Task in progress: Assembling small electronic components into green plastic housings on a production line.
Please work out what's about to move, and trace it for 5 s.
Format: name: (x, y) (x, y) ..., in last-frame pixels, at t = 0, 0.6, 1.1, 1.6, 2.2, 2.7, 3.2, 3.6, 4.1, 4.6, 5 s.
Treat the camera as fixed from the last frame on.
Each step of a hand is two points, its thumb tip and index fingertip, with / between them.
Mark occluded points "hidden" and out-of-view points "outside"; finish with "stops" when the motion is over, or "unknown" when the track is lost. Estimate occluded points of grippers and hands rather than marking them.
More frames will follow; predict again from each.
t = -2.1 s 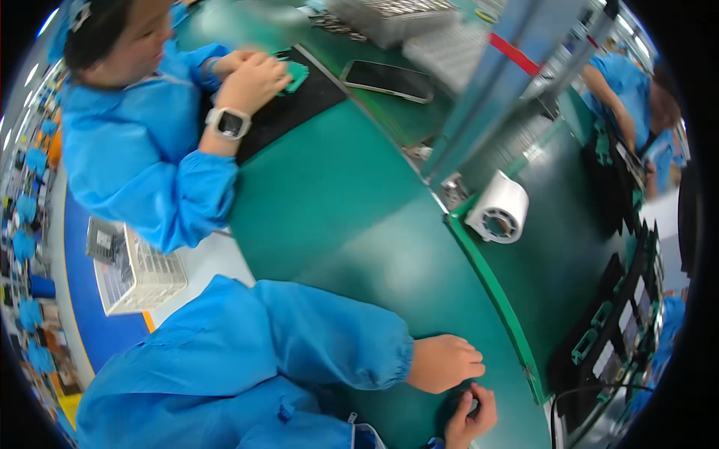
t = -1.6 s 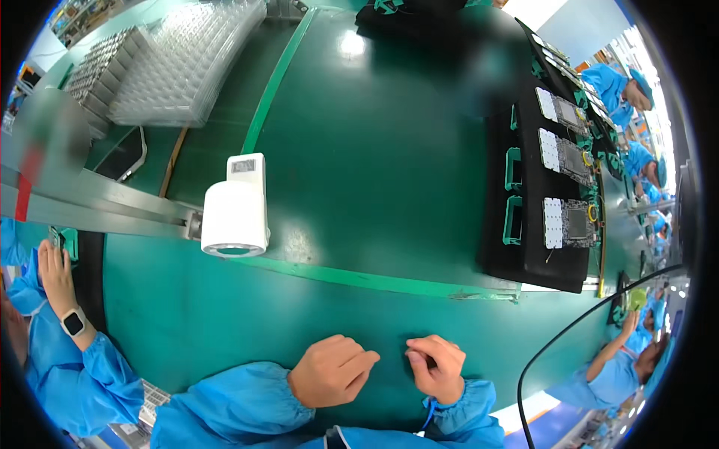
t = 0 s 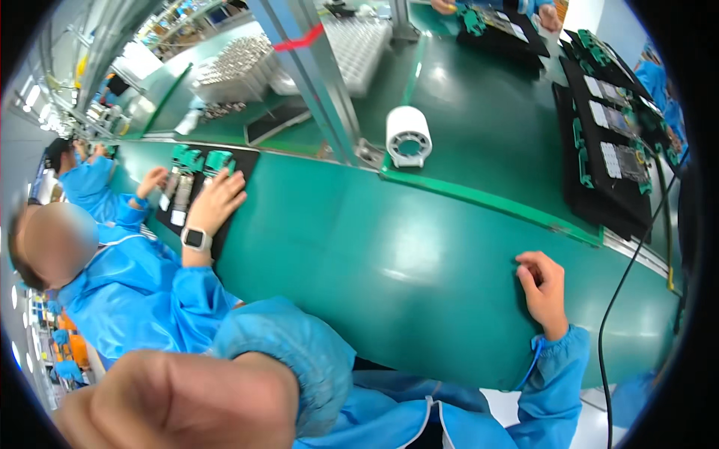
black foam tray: (208, 200) (208, 200) (208, 200) (299, 245) (382, 283) (392, 279) stops
circuit board with green housing: (172, 180) (172, 180) (172, 180) (217, 230) (325, 267) (316, 299) (326, 299) (337, 306) (324, 300) (333, 320) (341, 316)
right hand: (521, 268)/(520, 260) (513, 287)/(513, 279) (432, 312)/(435, 280) (352, 288)/(372, 254) (471, 317)/(507, 253) (357, 306)/(294, 257) (374, 302)/(314, 256) (379, 306)/(317, 259) (367, 298)/(314, 234) (381, 305)/(303, 273) (403, 300)/(327, 275)

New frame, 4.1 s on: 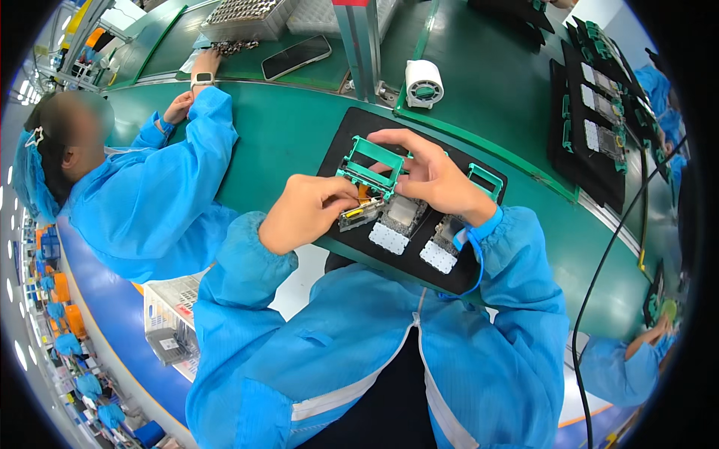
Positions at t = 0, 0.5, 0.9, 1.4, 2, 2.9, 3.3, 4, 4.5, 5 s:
circuit board with green housing: (366, 193) (374, 207) (379, 205) (374, 181) (378, 179) (366, 170) (349, 175) stops
circuit board with green housing: (402, 213) (402, 213) (402, 213) (402, 213) (402, 213) (402, 213) (399, 202) (421, 194) (427, 201) (433, 203)
left hand: (353, 201)/(356, 196) (353, 221)/(354, 214) (343, 213)/(345, 198) (378, 199)/(360, 186) (384, 195)/(368, 167) (374, 183)/(355, 165) (349, 175)/(348, 166) (412, 209)/(411, 178) (431, 222)/(422, 196) (439, 221)/(427, 186)
right hand: (399, 192)/(366, 142) (406, 200)/(357, 169) (422, 197)/(376, 171) (386, 188)/(377, 141) (390, 192)/(384, 148) (411, 184)/(391, 114) (441, 180)/(396, 152) (442, 206)/(426, 161) (441, 213)/(439, 169) (450, 216)/(437, 172)

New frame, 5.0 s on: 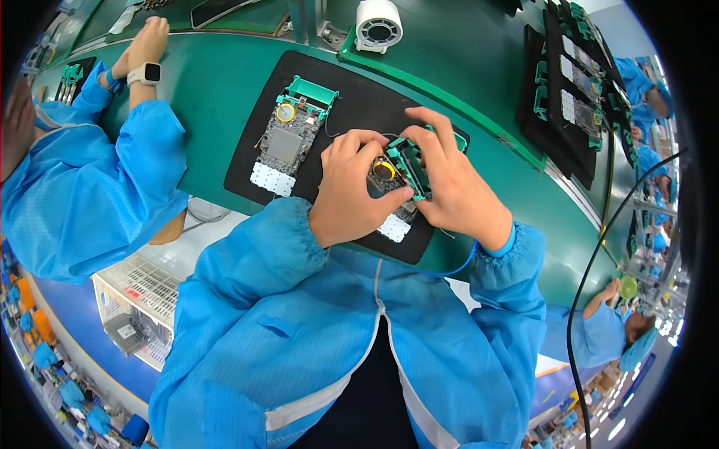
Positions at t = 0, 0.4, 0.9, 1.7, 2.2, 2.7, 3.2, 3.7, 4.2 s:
black foam tray: (343, 155) (343, 155) (343, 155) (343, 155) (343, 155) (343, 155) (343, 155) (343, 155) (361, 161)
circuit board with green housing: (395, 172) (392, 172) (390, 179) (347, 138) (350, 150) stops
circuit board with green housing: (401, 218) (401, 218) (401, 218) (408, 190) (462, 194) (465, 209) (458, 210) (447, 212) (493, 45)
left hand: (404, 196)/(389, 151) (398, 197)/(382, 154) (398, 197)/(380, 154) (365, 187)/(376, 159) (430, 201)/(450, 176) (461, 223)/(447, 203) (467, 233)/(454, 201) (433, 228)/(430, 206) (255, 152)/(253, 128)
right hand: (419, 191)/(407, 134) (418, 195)/(404, 141) (410, 193)/(389, 141) (439, 161)/(411, 107) (477, 187)/(461, 148) (479, 218)/(489, 176) (476, 229)/(472, 189) (466, 225)/(451, 189) (451, 224)/(479, 197)

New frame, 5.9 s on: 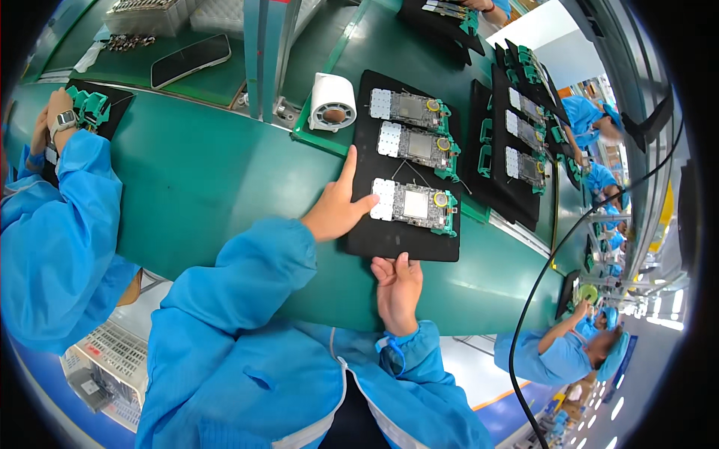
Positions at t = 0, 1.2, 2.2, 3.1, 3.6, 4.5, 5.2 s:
black foam tray: (404, 168) (416, 101) stops
left hand: (375, 196)/(350, 147) (398, 219)/(401, 202) (405, 246)/(408, 239) (399, 246)/(395, 241) (396, 246)/(391, 243) (368, 223)/(369, 220) (390, 244)/(387, 241)
right hand: (406, 253)/(397, 246) (411, 236)/(408, 232) (417, 251)/(419, 238) (408, 245)/(406, 240) (403, 245)/(403, 240) (375, 226)/(375, 220) (397, 246)/(399, 242)

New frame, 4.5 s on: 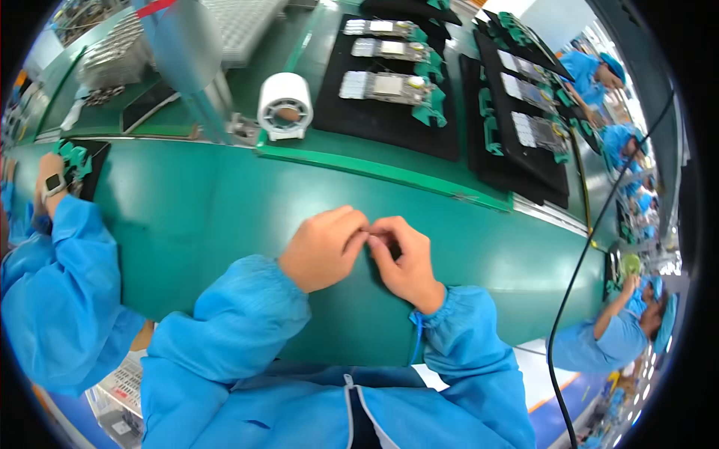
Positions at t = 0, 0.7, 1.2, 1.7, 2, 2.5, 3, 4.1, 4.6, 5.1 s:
left hand: (362, 235)/(363, 231) (388, 259)/(384, 256) (380, 257)/(379, 250) (373, 254)/(372, 251) (379, 250)/(375, 250) (378, 258)/(372, 256) (337, 214)/(337, 210) (355, 225)/(333, 215) (360, 282)/(306, 258) (271, 387)/(268, 385)
right hand: (372, 238)/(371, 230) (401, 259)/(403, 254) (395, 253)/(396, 247) (386, 258)/(387, 252) (393, 253)/(402, 254) (384, 280)/(389, 280) (362, 258)/(368, 257) (410, 284)/(414, 276) (375, 363)/(417, 352) (318, 390)/(320, 416)

